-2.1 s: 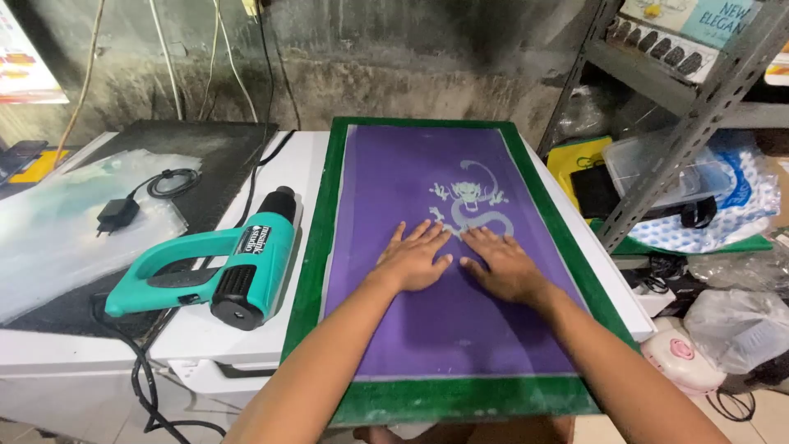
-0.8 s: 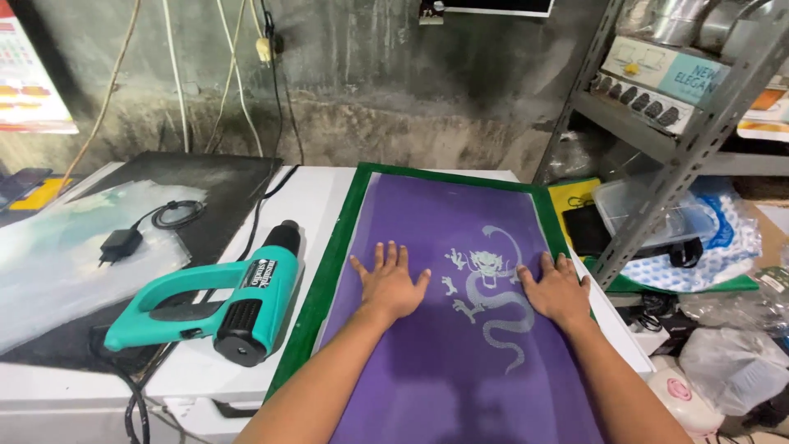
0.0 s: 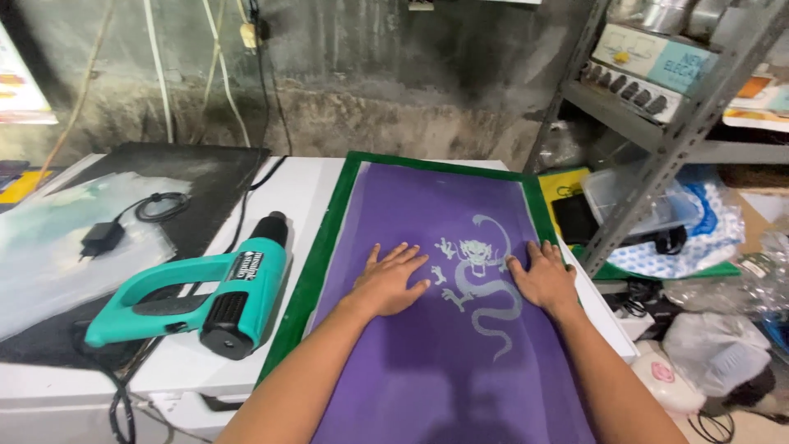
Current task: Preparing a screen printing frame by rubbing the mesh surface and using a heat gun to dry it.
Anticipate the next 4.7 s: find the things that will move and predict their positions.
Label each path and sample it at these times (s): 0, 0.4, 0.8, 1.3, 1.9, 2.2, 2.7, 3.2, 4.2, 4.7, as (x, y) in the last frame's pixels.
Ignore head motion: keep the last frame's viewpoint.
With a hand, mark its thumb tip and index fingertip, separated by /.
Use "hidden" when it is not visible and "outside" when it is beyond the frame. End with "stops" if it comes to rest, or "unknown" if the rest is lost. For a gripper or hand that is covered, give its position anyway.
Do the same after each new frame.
green screen printing frame with purple dragon mesh: (441, 274) (439, 274) (440, 273) (443, 271) (440, 273) (440, 272) (436, 275) (440, 275) (462, 271) (460, 264)
left hand: (426, 281)/(427, 258) (428, 281)/(426, 258) (427, 281)/(427, 258) (426, 278)/(427, 260) (431, 289)/(433, 265) (431, 288)/(432, 265) (430, 289)/(434, 266) (446, 286)/(440, 260) (445, 270)/(442, 248) (448, 271)/(444, 249)
right hand: (510, 255)/(529, 244) (509, 256)/(518, 243) (509, 256)/(518, 243) (511, 255)/(518, 241) (510, 255)/(517, 242) (511, 254)/(517, 241) (510, 256)/(516, 242) (513, 255)/(518, 244) (539, 255)/(562, 243) (497, 262)/(505, 243)

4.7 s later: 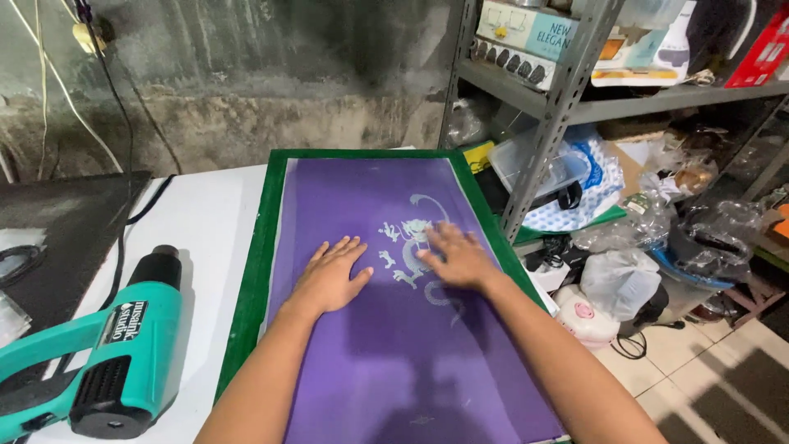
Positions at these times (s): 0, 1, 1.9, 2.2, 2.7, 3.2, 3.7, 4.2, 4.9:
left hand: (370, 270)/(364, 247) (369, 270)/(364, 246) (370, 269)/(365, 247) (371, 270)/(368, 248) (418, 296)/(416, 271) (386, 272)/(380, 249) stops
right hand: (418, 250)/(423, 228) (400, 278)/(398, 253) (440, 237)/(460, 227) (403, 270)/(398, 239) (462, 236)/(480, 223) (390, 277)/(389, 255) (465, 231)/(487, 219) (397, 268)/(399, 243) (458, 229)/(485, 220)

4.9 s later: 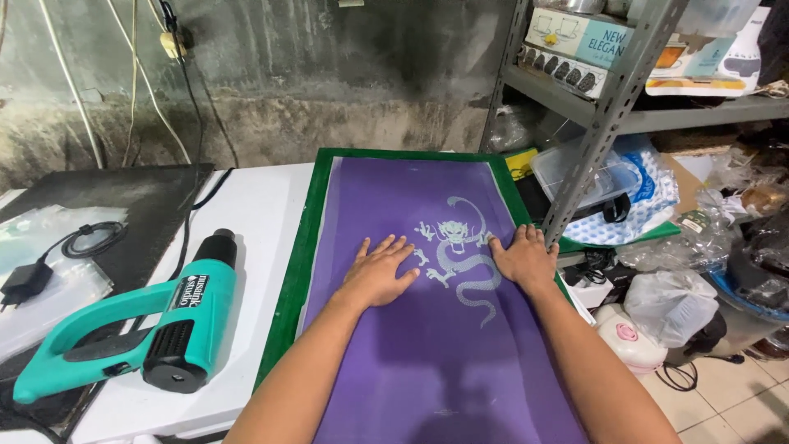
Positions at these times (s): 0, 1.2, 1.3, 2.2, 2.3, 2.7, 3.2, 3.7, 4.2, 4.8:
green screen printing frame with purple dragon mesh: (419, 259) (415, 262) (408, 261) (401, 257) stops
left hand: (417, 271)/(412, 248) (461, 300)/(463, 269) (473, 322)/(470, 289) (369, 256)/(353, 235) (369, 256)/(354, 236) (377, 263)/(372, 241) stops
right hand: (492, 234)/(521, 227) (491, 237)/(516, 236) (483, 236)/(508, 234) (472, 233)/(492, 216) (469, 234)/(483, 215) (435, 250)/(441, 223) (435, 247)/(441, 227) (437, 246)/(442, 227) (439, 246)/(443, 228) (465, 234)/(475, 217)

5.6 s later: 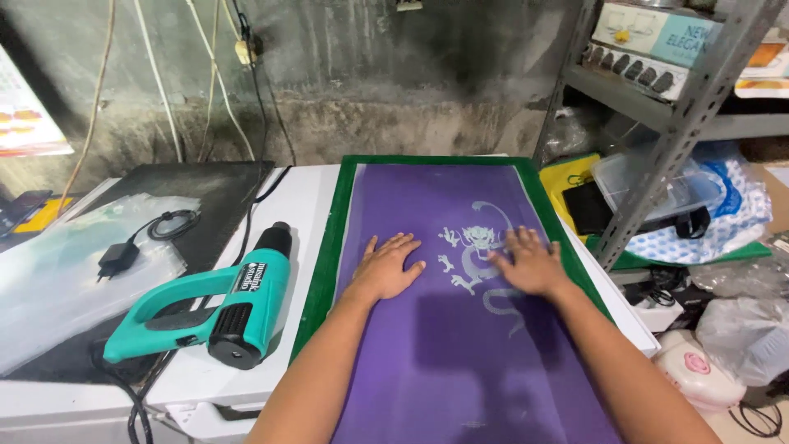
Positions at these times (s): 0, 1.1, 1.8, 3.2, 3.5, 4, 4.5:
left hand: (422, 263)/(419, 243) (414, 257)/(419, 244) (509, 325)/(512, 293) (437, 233)/(409, 216) (528, 282)/(530, 260) (448, 225)/(428, 212) (516, 254)/(514, 237)
right hand: (489, 249)/(506, 233) (441, 285)/(440, 255) (523, 244)/(542, 227) (529, 245)/(545, 232) stops

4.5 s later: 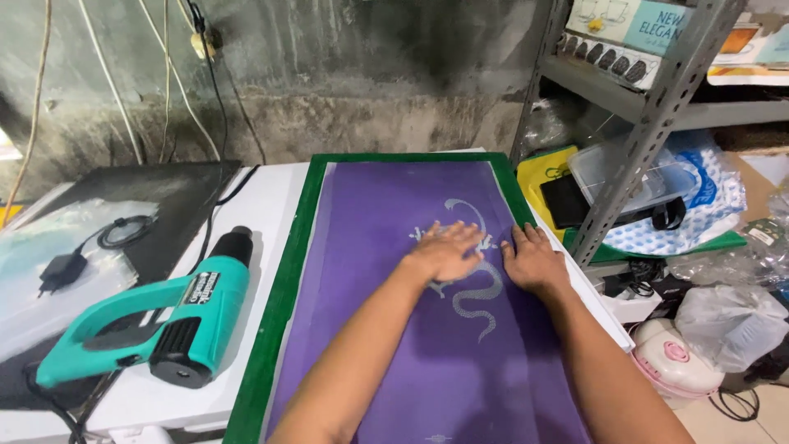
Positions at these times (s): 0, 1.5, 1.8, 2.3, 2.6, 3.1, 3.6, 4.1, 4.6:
left hand: (483, 251)/(483, 233) (463, 257)/(453, 235) (384, 227)/(364, 214) (475, 308)/(471, 273) (418, 259)/(407, 237) (417, 258)/(406, 223) (422, 266)/(410, 241) (387, 252)/(384, 232) (388, 251)/(384, 232)
right hand: (504, 242)/(513, 228) (504, 243)/(514, 227) (506, 242)/(514, 228) (507, 243)/(516, 230) (507, 244)/(516, 229) (508, 245)/(516, 229) (454, 264)/(461, 241) (416, 291)/(416, 259) (394, 316)/(389, 281)

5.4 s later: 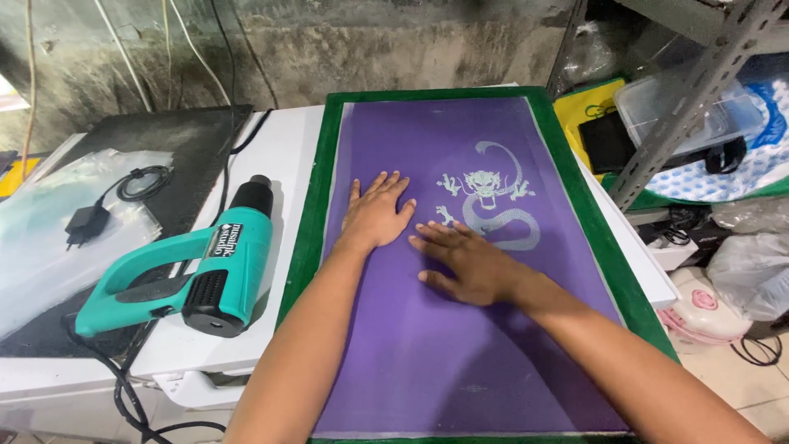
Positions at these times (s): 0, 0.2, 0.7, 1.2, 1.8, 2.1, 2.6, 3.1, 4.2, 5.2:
left hand: (412, 202)/(406, 181) (413, 202)/(406, 182) (412, 202)/(406, 181) (413, 200)/(412, 177) (512, 278)/(492, 217) (507, 264)/(484, 212) (465, 231)/(472, 208) (455, 222)/(447, 196) (540, 322)/(545, 276) (439, 223)/(423, 194)
right hand: (416, 275)/(411, 244) (451, 234)/(450, 201) (451, 223)/(457, 194) (512, 199)/(528, 175) (516, 195)/(531, 176) (516, 197)/(533, 176) (517, 196)/(531, 176) (517, 196)/(532, 177) (516, 196)/(531, 177) (472, 231)/(472, 206)

